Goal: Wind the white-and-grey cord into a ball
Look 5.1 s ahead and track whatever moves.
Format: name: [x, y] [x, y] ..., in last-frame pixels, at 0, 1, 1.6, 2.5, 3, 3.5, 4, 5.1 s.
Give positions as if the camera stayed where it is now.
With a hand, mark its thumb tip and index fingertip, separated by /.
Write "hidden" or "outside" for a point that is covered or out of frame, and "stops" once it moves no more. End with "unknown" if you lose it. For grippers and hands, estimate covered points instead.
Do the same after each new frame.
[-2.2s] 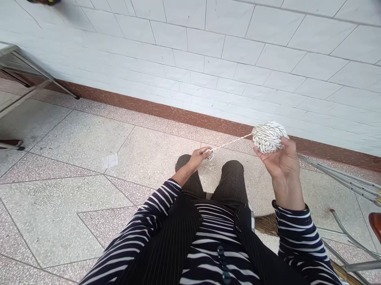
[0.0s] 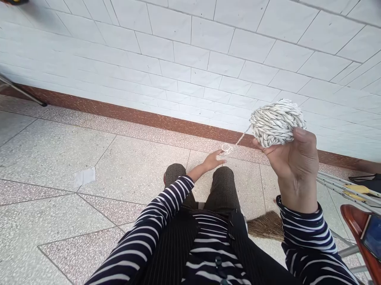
white-and-grey cord ball with loose end: [277, 123] [311, 123] [237, 135] [221, 169] [242, 142] [230, 169] [247, 136] [247, 140]
left hand: [227, 162]/[226, 153] [195, 156]/[197, 154] [221, 156]/[221, 163] unknown
right hand: [292, 129]/[292, 114] [333, 128]/[336, 110] [243, 134]/[242, 128] [229, 171]/[221, 158] [235, 149]/[245, 136] [239, 173]/[230, 159] [242, 140]/[255, 130] [247, 148]/[253, 131]

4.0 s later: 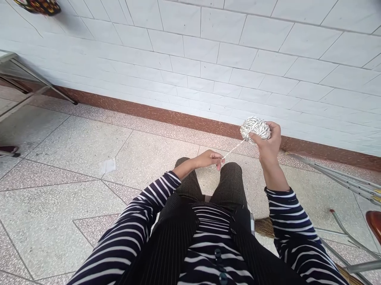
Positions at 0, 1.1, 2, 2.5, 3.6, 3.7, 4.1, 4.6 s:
white-and-grey cord ball with loose end: [255, 129] [254, 133] [244, 154] [259, 140] [286, 126] [269, 125] [279, 121] [263, 126]
left hand: [225, 162]/[225, 166] [224, 165]/[218, 170] [221, 160]/[220, 162] [215, 166]/[214, 169] [198, 146]/[198, 144] [209, 150]/[209, 144] [222, 156]/[221, 161] [222, 156]/[225, 152]
right hand: [249, 134]/[264, 123] [253, 142]/[261, 124] [252, 160]/[246, 144] [269, 144]/[265, 134] [295, 130]/[291, 116] [279, 128]/[274, 113] [290, 127]/[285, 108] [277, 128]/[272, 110]

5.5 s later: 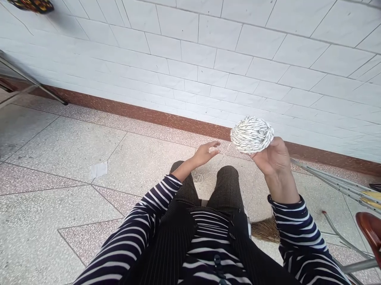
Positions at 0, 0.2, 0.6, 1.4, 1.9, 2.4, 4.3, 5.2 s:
white-and-grey cord ball with loose end: [252, 135] [242, 138] [267, 132] [238, 145] [240, 154] [238, 191] [280, 186] [230, 175]
left hand: [221, 151]/[222, 144] [229, 147]/[230, 143] [215, 156]/[214, 161] [229, 148]/[231, 135] [229, 151]/[232, 152] unknown
right hand: [263, 140]/[261, 121] [254, 141]/[250, 123] [279, 137]/[278, 119] [250, 146]/[244, 132] [249, 157]/[241, 145] [247, 197]/[240, 170] unknown

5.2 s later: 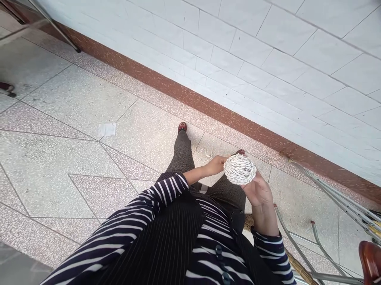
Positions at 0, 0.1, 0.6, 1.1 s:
white-and-grey cord ball with loose end: [240, 169] [243, 168] [250, 154] [227, 168]
left hand: [233, 168]/[234, 169] [228, 168]/[229, 173] [218, 167]/[222, 170] [224, 165]/[222, 167]
right hand: [248, 174]/[245, 157] [251, 172]/[249, 156] [253, 160]/[261, 145] [229, 171]/[227, 157]

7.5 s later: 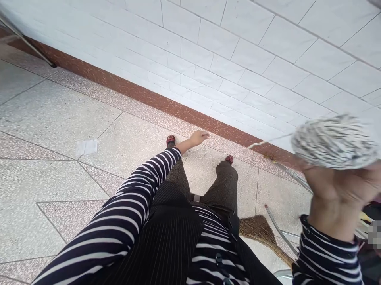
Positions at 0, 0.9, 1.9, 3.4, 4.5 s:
white-and-grey cord ball with loose end: hidden [265, 167] [285, 191] [232, 174] [291, 162]
left hand: [207, 136]/[210, 137] [218, 155]/[220, 158] [201, 138]/[206, 136] [217, 156]/[220, 160] [199, 162]/[198, 166]

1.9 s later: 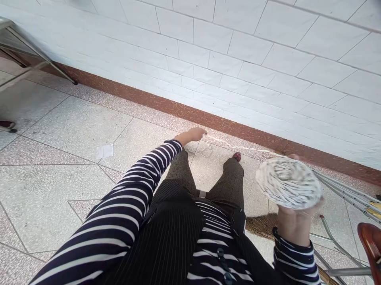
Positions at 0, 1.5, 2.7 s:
white-and-grey cord ball with loose end: [289, 183] [233, 168] [293, 152]
left hand: [202, 135]/[208, 133] [219, 152]/[222, 155] [202, 159]/[201, 163]
right hand: [290, 186]/[282, 162] [238, 175]/[236, 151] [294, 165]/[307, 142]

